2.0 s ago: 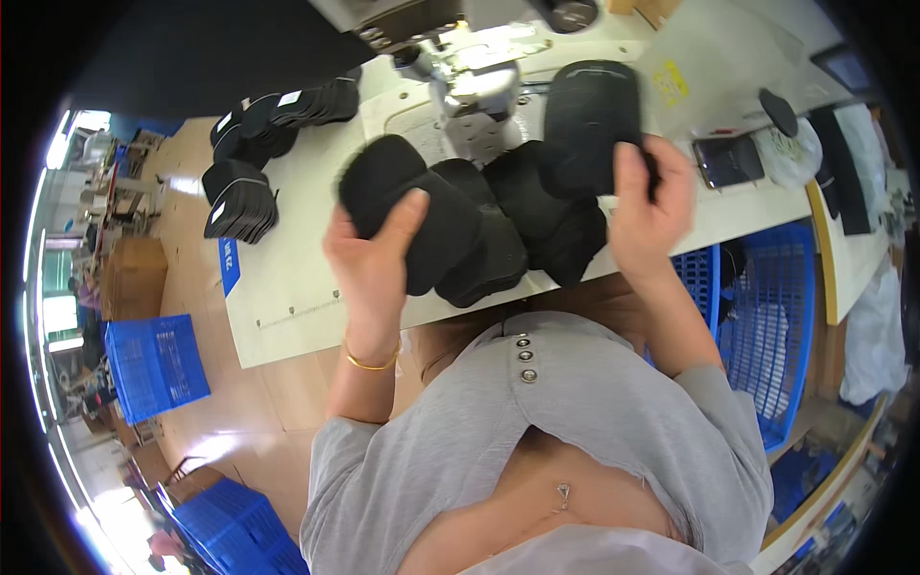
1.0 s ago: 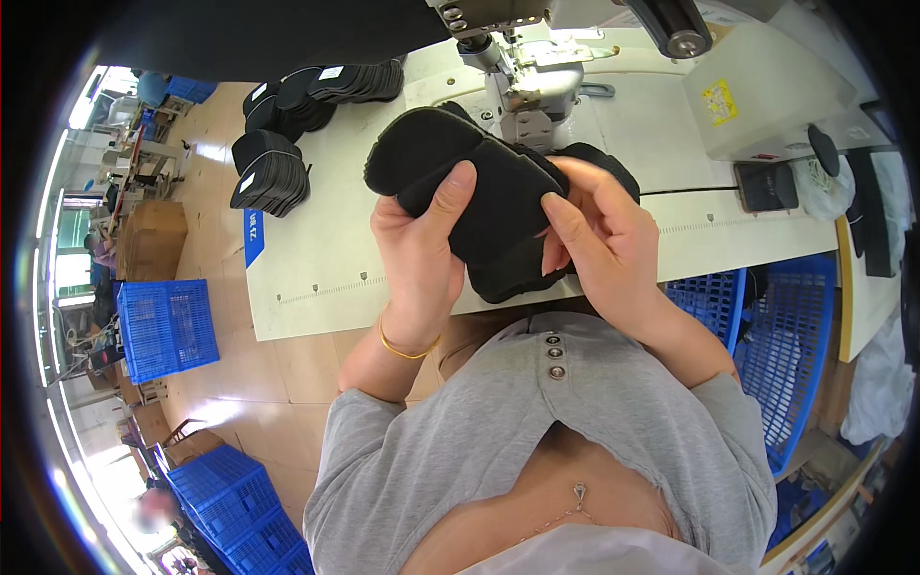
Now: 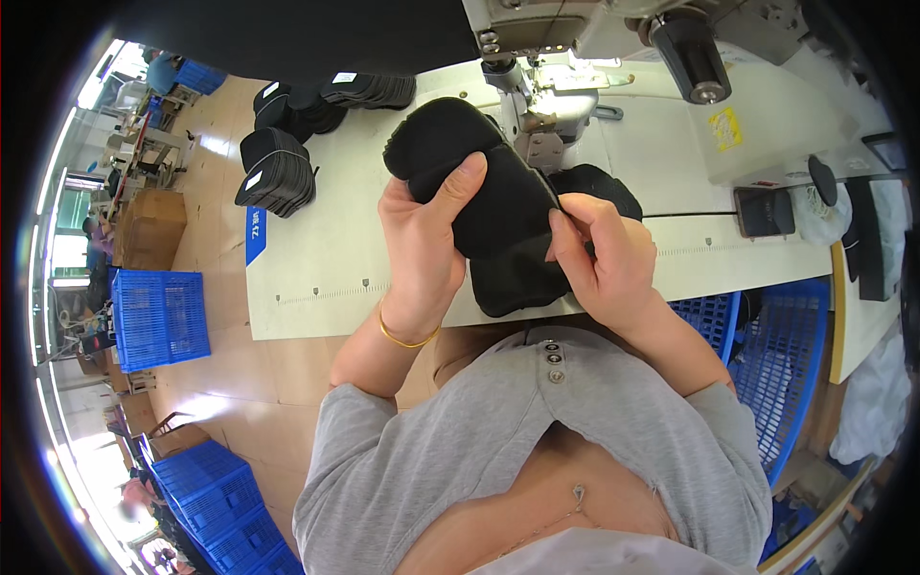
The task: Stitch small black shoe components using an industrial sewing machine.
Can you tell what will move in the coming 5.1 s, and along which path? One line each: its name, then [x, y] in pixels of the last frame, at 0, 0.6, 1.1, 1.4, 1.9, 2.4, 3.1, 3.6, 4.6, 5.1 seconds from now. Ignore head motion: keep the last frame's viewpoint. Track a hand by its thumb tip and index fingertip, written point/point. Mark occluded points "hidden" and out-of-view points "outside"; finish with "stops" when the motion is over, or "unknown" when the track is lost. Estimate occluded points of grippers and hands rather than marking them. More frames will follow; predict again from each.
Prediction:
black fabric shoe piece: [467, 175] [488, 126] [485, 124] [485, 122] [493, 107] [490, 98] [465, 92] [459, 80] stops
left hand: [473, 162]/[458, 136] [487, 80]/[480, 67] [488, 75]/[484, 62] [483, 77]/[478, 53] [494, 164]/[503, 123] [506, 156]/[527, 132] [492, 147]/[516, 127] [494, 146]/[515, 111] [500, 139]/[517, 107] [480, 127]/[500, 91]
right hand: [547, 219]/[558, 205] [553, 134]/[539, 148] [547, 132]/[533, 150] [542, 131]/[528, 147] [541, 147]/[533, 156] [525, 154]/[497, 159] [507, 161]/[481, 139] [501, 161]/[474, 125] [526, 151]/[490, 124] [528, 159]/[493, 130]

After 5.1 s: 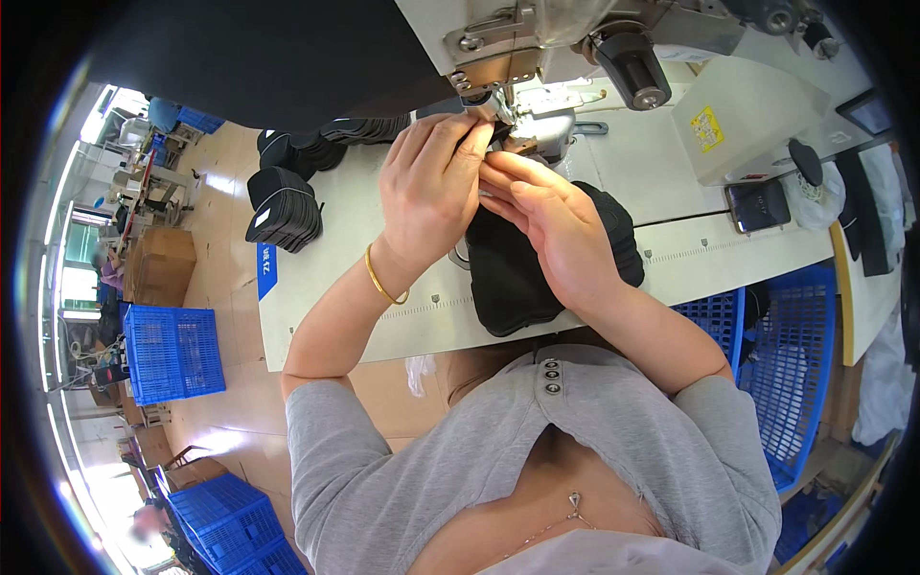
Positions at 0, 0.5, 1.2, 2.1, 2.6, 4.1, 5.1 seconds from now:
black fabric shoe piece: [446, 109] [463, 129] [468, 152] [482, 139] [460, 121] [488, 117] [500, 141]
left hand: [470, 155]/[484, 119] [451, 139]/[427, 104] [462, 115]/[462, 110] [449, 156]/[450, 126] [480, 173]/[499, 144] [489, 158]/[492, 148] [495, 173]/[508, 150]
right hand: [516, 181]/[482, 156] [518, 179]/[487, 155] [526, 164]/[512, 195] [526, 167]/[512, 194] [525, 162]/[501, 176] [498, 183]/[479, 172] [513, 172]/[495, 190]

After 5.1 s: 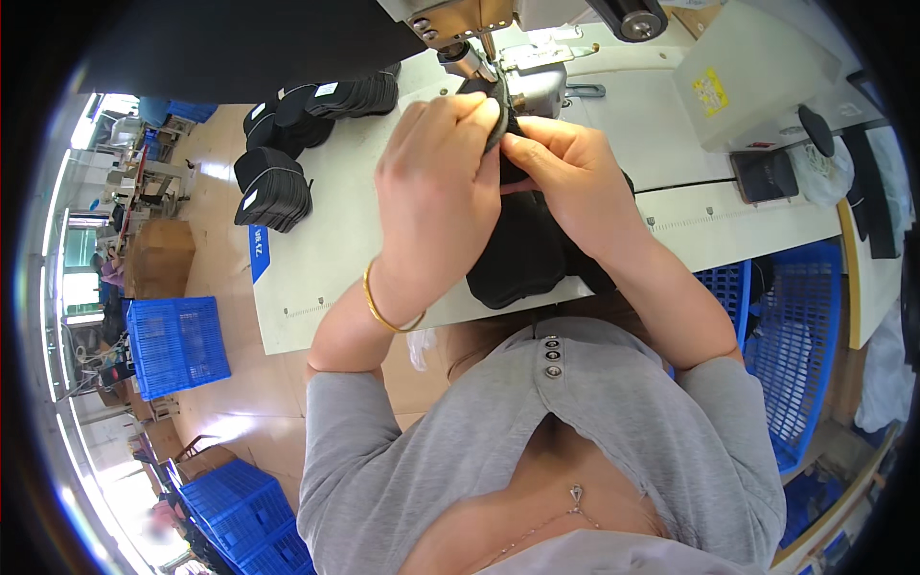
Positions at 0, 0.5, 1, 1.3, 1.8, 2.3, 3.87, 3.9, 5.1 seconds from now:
black fabric shoe piece: [486, 101] [468, 107] [454, 103] [437, 94] [448, 91] [425, 86] [413, 79] [413, 80] [445, 109]
black shoe lining piece: [513, 132] [525, 148] hidden hidden hidden hidden hidden hidden hidden
left hand: [482, 135]/[494, 109] [486, 165]/[503, 127] [486, 152]/[507, 113] [492, 138]/[498, 102] [485, 143]/[497, 113] [477, 154]/[491, 108] [492, 128]/[481, 133] [492, 128]/[482, 133] [493, 181]/[500, 135]
right hand: [502, 133]/[483, 153] [521, 160]/[492, 161] [526, 148]/[493, 147] [519, 128]/[487, 128] [513, 128]/[482, 133] [503, 138]/[473, 127] [506, 127]/[481, 127] [508, 127]/[483, 128] [504, 156]/[493, 174]

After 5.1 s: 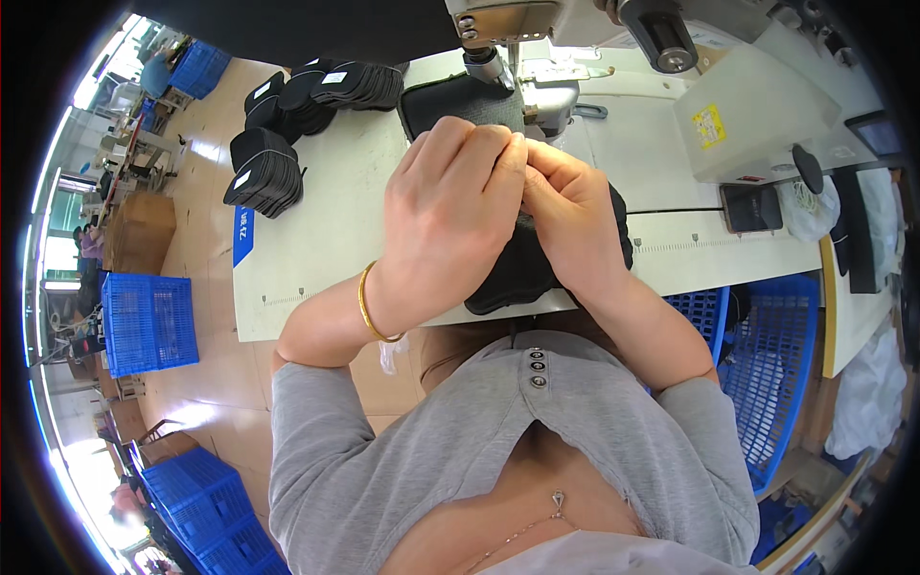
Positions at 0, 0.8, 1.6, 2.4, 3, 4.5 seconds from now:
black fabric shoe piece: [460, 109] [480, 130] [461, 68] [461, 68] [461, 68] hidden
black fabric shoe piece: [512, 259] [512, 259] [507, 236] [482, 218] [453, 196] [472, 115]
black shoe lining piece: hidden [558, 218] [569, 209] [548, 167] [522, 182] hidden
left hand: [497, 185]/[512, 142] [442, 126]/[431, 97] [500, 253]/[472, 181] [478, 201]/[477, 164] [439, 185]/[425, 150] [449, 83]/[442, 71]
right hand: [510, 163]/[497, 178] [554, 139]/[542, 134] [594, 186]/[601, 175] [572, 182]/[591, 148] [538, 231]/[543, 223] [525, 123]/[505, 135]

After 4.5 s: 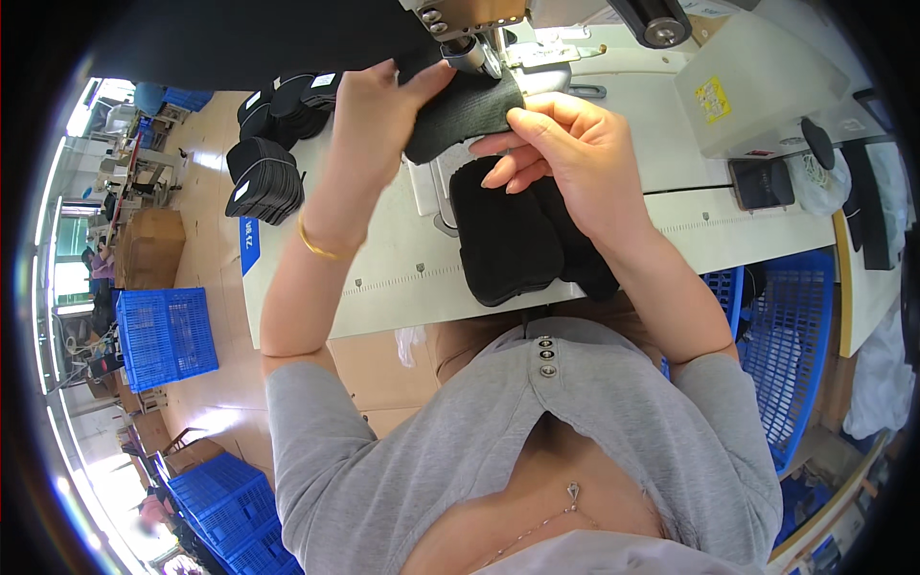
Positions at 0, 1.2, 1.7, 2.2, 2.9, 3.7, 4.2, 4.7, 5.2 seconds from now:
black fabric shoe piece: [460, 109] [454, 84] [435, 72] [422, 66] [420, 72] [460, 114] [479, 91] [457, 110] [443, 97]
black shoe lining piece: hidden hidden hidden hidden hidden [496, 138] [517, 136] hidden hidden
left hand: [437, 76]/[429, 64] [468, 141]/[489, 115] [465, 136]/[486, 98] [471, 122]/[489, 84] [486, 125]/[483, 121] [469, 107]/[480, 83] [484, 141]/[498, 119] [492, 173]/[510, 137] [489, 150]/[511, 116]
right hand: [517, 112]/[498, 126] [485, 186]/[468, 125] [471, 164]/[457, 96] [485, 141]/[454, 100] [501, 143]/[466, 114] [495, 157]/[488, 152] [506, 144]/[477, 150] [523, 161]/[490, 164] [523, 140]/[489, 139]

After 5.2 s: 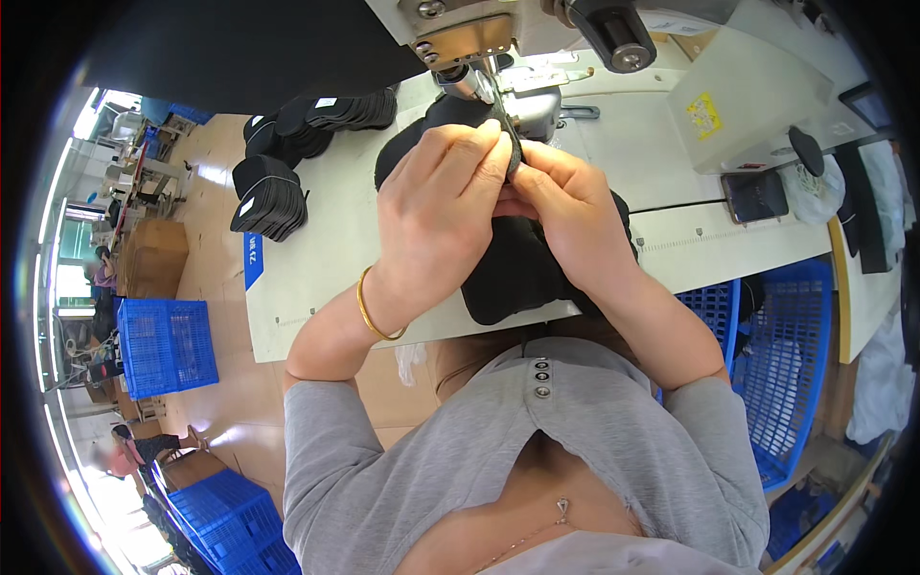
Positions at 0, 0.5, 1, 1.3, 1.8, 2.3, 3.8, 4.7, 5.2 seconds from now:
black fabric shoe piece: [438, 121] [437, 115] [430, 115] [414, 109] [396, 103] [413, 97] [437, 110] [446, 90] [440, 82]
left hand: [483, 172]/[503, 139] [486, 167]/[494, 136] [471, 174]/[488, 136] [466, 161]/[484, 129] [466, 151]/[483, 115] [482, 143]/[485, 122] [493, 173]/[504, 134] [459, 99]/[416, 62] [502, 246]/[467, 181]
right hand: [515, 162]/[483, 161] [509, 151]/[478, 154] [498, 165]/[463, 155] [485, 161]/[451, 144] [475, 148]/[453, 131] [489, 151]/[461, 135] [504, 149]/[472, 154] [574, 200]/[593, 175] [595, 190]/[602, 184]

